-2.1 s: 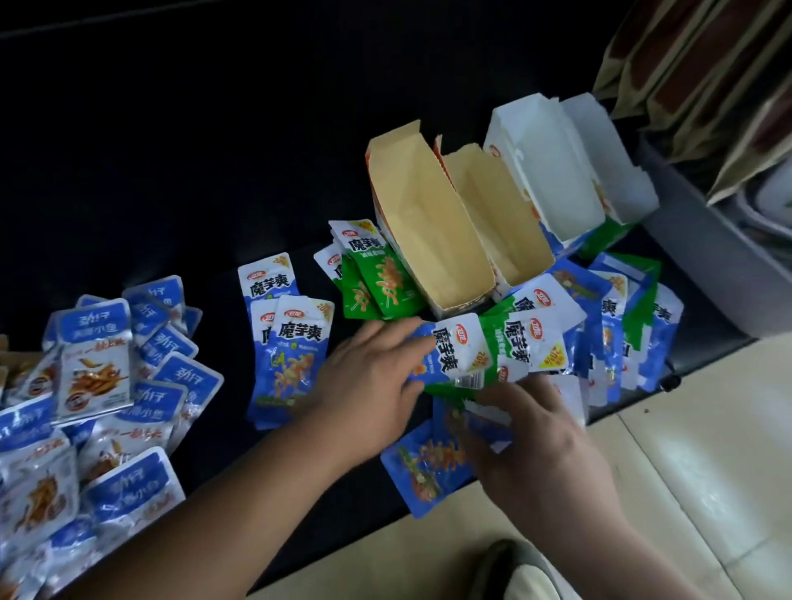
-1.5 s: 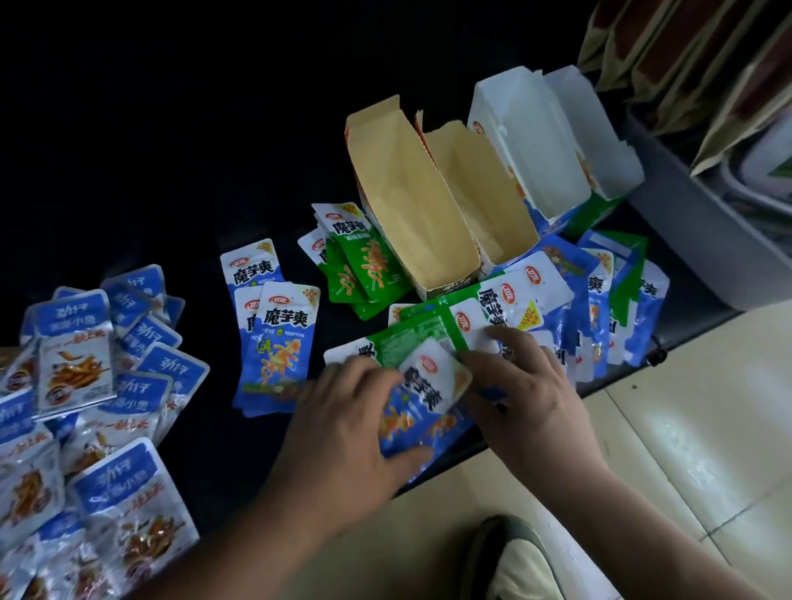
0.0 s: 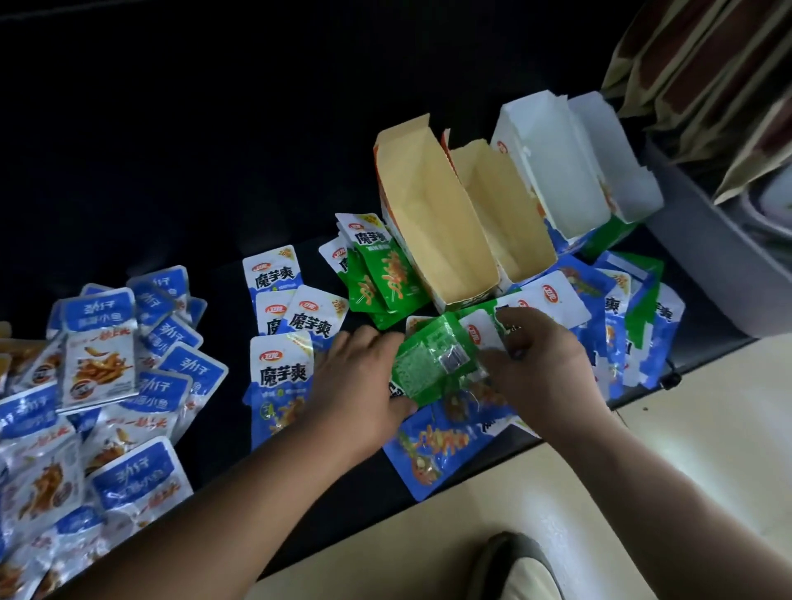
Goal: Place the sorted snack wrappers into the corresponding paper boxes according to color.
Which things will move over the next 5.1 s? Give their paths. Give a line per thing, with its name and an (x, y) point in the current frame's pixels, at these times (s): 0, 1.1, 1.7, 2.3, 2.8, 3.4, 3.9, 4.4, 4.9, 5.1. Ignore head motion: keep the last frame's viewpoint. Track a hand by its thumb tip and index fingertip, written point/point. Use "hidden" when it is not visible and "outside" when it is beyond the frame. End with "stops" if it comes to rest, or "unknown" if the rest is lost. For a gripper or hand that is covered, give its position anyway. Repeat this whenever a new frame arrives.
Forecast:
green konjac snack packet: (431, 360) (428, 355) (417, 342) (379, 382) (393, 365) (385, 268) stops
green konjac snack packet: (476, 334) (481, 333) (464, 358) (382, 367) (379, 345) (376, 262) hidden hidden hidden hidden
blue konjac snack packet: hidden hidden hidden hidden hidden (457, 367) (499, 379) (501, 389) (462, 346) (442, 351)
blue konjac snack packet: (439, 445) (439, 445) (439, 445) (439, 445) (439, 445) (439, 445) (439, 445) (439, 445) (463, 486) (459, 528)
left hand: (417, 392)/(401, 323) (398, 359)/(410, 358) (354, 348)/(376, 349) (383, 380)/(393, 362) (398, 370)/(403, 324) (381, 268)/(358, 264) (477, 405)/(480, 320) (479, 407)/(471, 335) (429, 365)/(415, 373) (413, 382)/(399, 374)
right hand: (487, 350)/(486, 327) (511, 302)/(475, 314) (478, 335)/(465, 329) (416, 330)/(391, 327) (399, 332)/(422, 337) (482, 345)/(471, 358) (500, 410)/(530, 346) (533, 382)/(541, 345) (509, 388)/(503, 408) (461, 469)/(475, 414)

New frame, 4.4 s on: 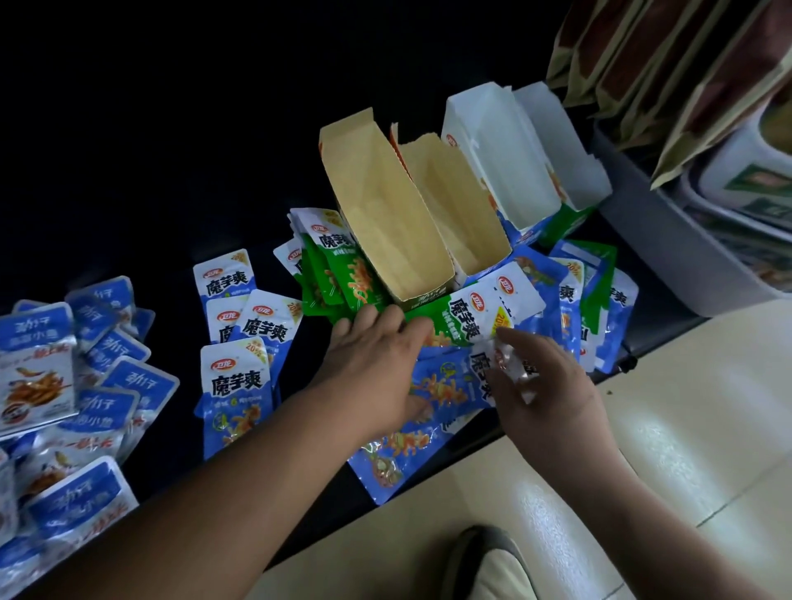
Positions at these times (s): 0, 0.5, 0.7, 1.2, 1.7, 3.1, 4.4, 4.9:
blue konjac snack packet: (452, 384) (404, 343) (387, 349) (387, 406) (385, 414) (181, 428) (237, 422) hidden
blue konjac snack packet: (403, 450) (419, 484) (422, 527) (426, 518) (437, 522) (271, 434) (312, 434) (312, 434)
green konjac snack packet: (445, 319) (445, 319) (445, 319) (445, 319) (445, 319) (445, 319) (389, 308) (305, 268)
left hand: (438, 403)/(428, 331) (382, 364)/(366, 373) (368, 383)/(352, 374) (362, 429)/(348, 395) (359, 434)/(347, 386) (235, 450)/(195, 388) (393, 405)/(410, 350) (319, 483)/(308, 408)
right hand: (490, 374)/(497, 337) (460, 382)/(458, 403) (424, 466)/(436, 410) (441, 487)/(457, 489) (465, 499)/(473, 507) (265, 423)/(282, 381) (386, 349)/(378, 370) (332, 271)/(326, 251)

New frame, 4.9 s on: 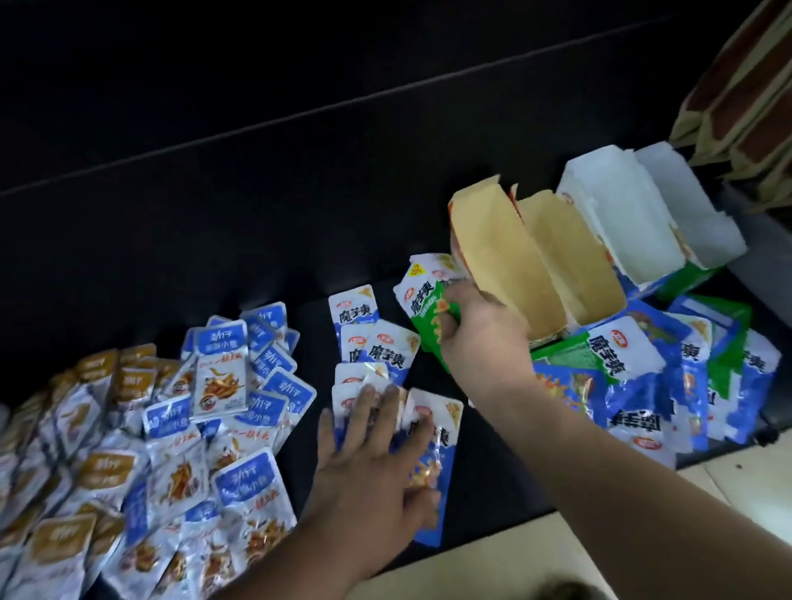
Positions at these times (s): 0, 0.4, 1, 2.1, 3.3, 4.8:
green konjac snack packet: (429, 309) (418, 324) (418, 308) (404, 334) stops
blue konjac snack packet: (563, 391) (563, 391) (563, 391) (523, 388) (384, 470) (360, 454)
green konjac snack packet: (594, 351) (594, 351) (594, 351) (594, 351) (594, 351) (465, 370)
left hand: (431, 505)/(420, 433) (402, 501)/(384, 439) (395, 400)/(385, 347) (475, 472)/(474, 410) (401, 462)/(368, 461) (408, 480)/(405, 438)
right hand: (453, 314)/(448, 295) (436, 356)/(445, 326) (419, 356)/(421, 310) (553, 401)/(552, 372) (533, 417)/(537, 412) (473, 432)/(478, 391)

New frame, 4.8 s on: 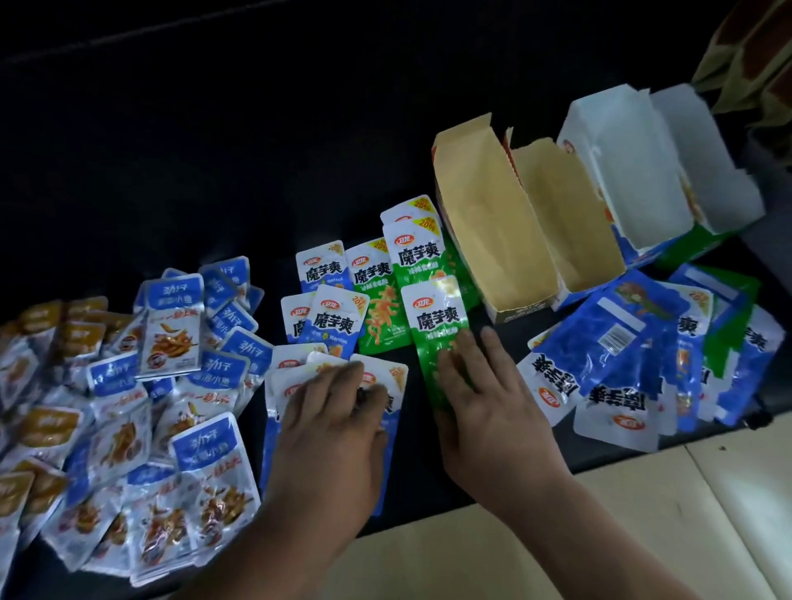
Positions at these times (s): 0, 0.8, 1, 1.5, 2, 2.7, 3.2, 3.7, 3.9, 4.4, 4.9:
blue konjac snack packet: (316, 421) (341, 424) (341, 424) (341, 424) (341, 424) hidden hidden hidden hidden hidden hidden
green konjac snack packet: (441, 336) (454, 325) stops
bunch of blue konjac snack packets: (600, 353) (615, 344) (623, 342) (638, 345) (630, 349) (476, 435) (431, 401) (439, 427) (432, 430) (423, 451) (410, 399)
blue konjac snack packet: hidden hidden hidden hidden hidden (353, 427) (311, 446) (333, 439) (331, 437) hidden hidden
left hand: (371, 450)/(371, 406) (667, 418)/(609, 346) (677, 426)/(620, 342) (638, 413)/(614, 353) (631, 380)/(673, 343) (353, 424)/(342, 398) (311, 411)/(347, 361) (354, 436)/(349, 384) (351, 455)/(356, 396) (378, 439)/(374, 351) (341, 427)/(336, 422)
right hand: (443, 403)/(453, 360) (685, 398)/(672, 363) (694, 392)/(686, 360) (662, 365)/(661, 347) (636, 360)/(657, 327) (479, 435)/(497, 414) (430, 390)/(446, 363) (443, 429)/(462, 406) (436, 435)/(457, 414) (404, 422)/(411, 412) (403, 383)/(419, 374)

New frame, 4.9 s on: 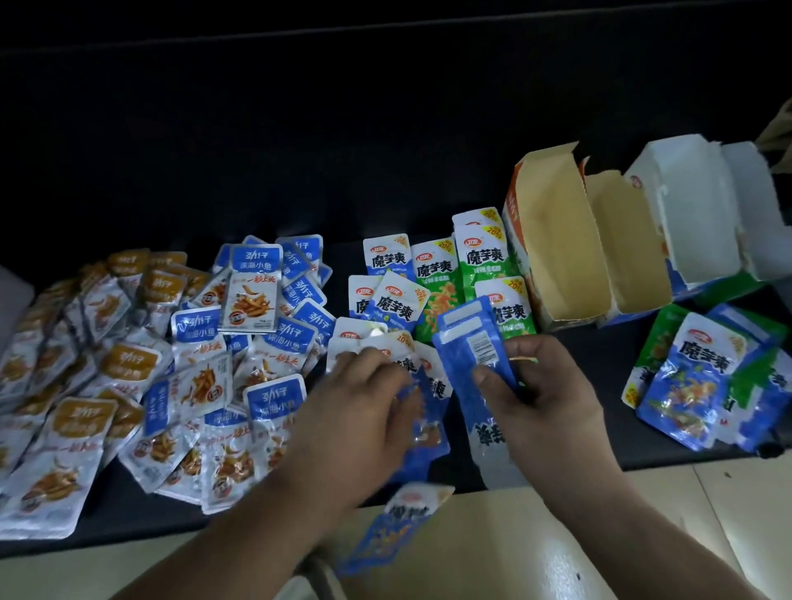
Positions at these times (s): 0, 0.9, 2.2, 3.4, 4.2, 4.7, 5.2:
bunch of blue konjac snack packets: (483, 384) (522, 458) (471, 379) (475, 386) (464, 392) (464, 421) (420, 384)
blue konjac snack packet: (396, 528) (425, 529) (387, 364) hidden hidden hidden hidden
left hand: (416, 399)/(406, 395) (424, 553)/(422, 483) (482, 420)/(491, 399) (380, 361)/(373, 326) (431, 378)/(435, 345) (443, 382)/(465, 396) (408, 379)/(412, 364)
right hand: (481, 368)/(498, 362) (523, 454)/(542, 413) (476, 376)/(480, 364) (497, 397)/(486, 381) (487, 387)/(487, 394) (478, 428)/(473, 385) (432, 409)/(422, 404)

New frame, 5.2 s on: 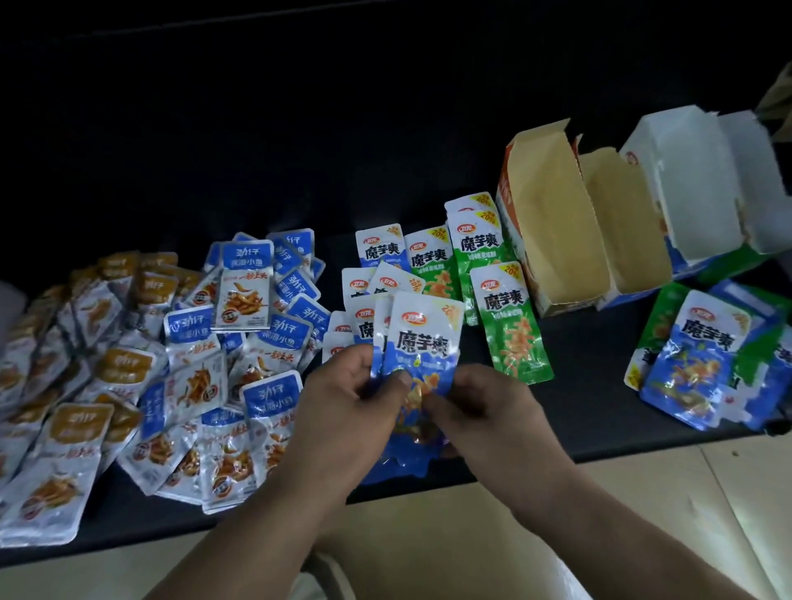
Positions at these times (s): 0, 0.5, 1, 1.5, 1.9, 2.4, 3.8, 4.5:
bunch of blue konjac snack packets: (417, 375) (390, 378) (384, 362) (393, 358) (393, 358) (393, 358) hidden hidden
blue konjac snack packet: (695, 359) (695, 359) (695, 359) (708, 352) (688, 367) (449, 399) (402, 375) (402, 375)
bunch of green konjac snack packets: (655, 335) (655, 335) (655, 335) (655, 335) (655, 335) (655, 335) (655, 335) (674, 345)
left hand: (403, 370)/(407, 355) (380, 378)/(364, 346) (470, 400)/(461, 384) (701, 390)/(688, 344) (669, 383)/(676, 339) (430, 412)/(437, 394) (678, 437)/(666, 386) (666, 378)/(660, 387)
right hand: (429, 399)/(419, 395) (475, 386)/(474, 368) (562, 377)/(557, 360) (719, 376)/(726, 356) (770, 402)/(762, 379) (525, 407)/(520, 394) (762, 378)/(770, 366) (783, 376)/(767, 374)

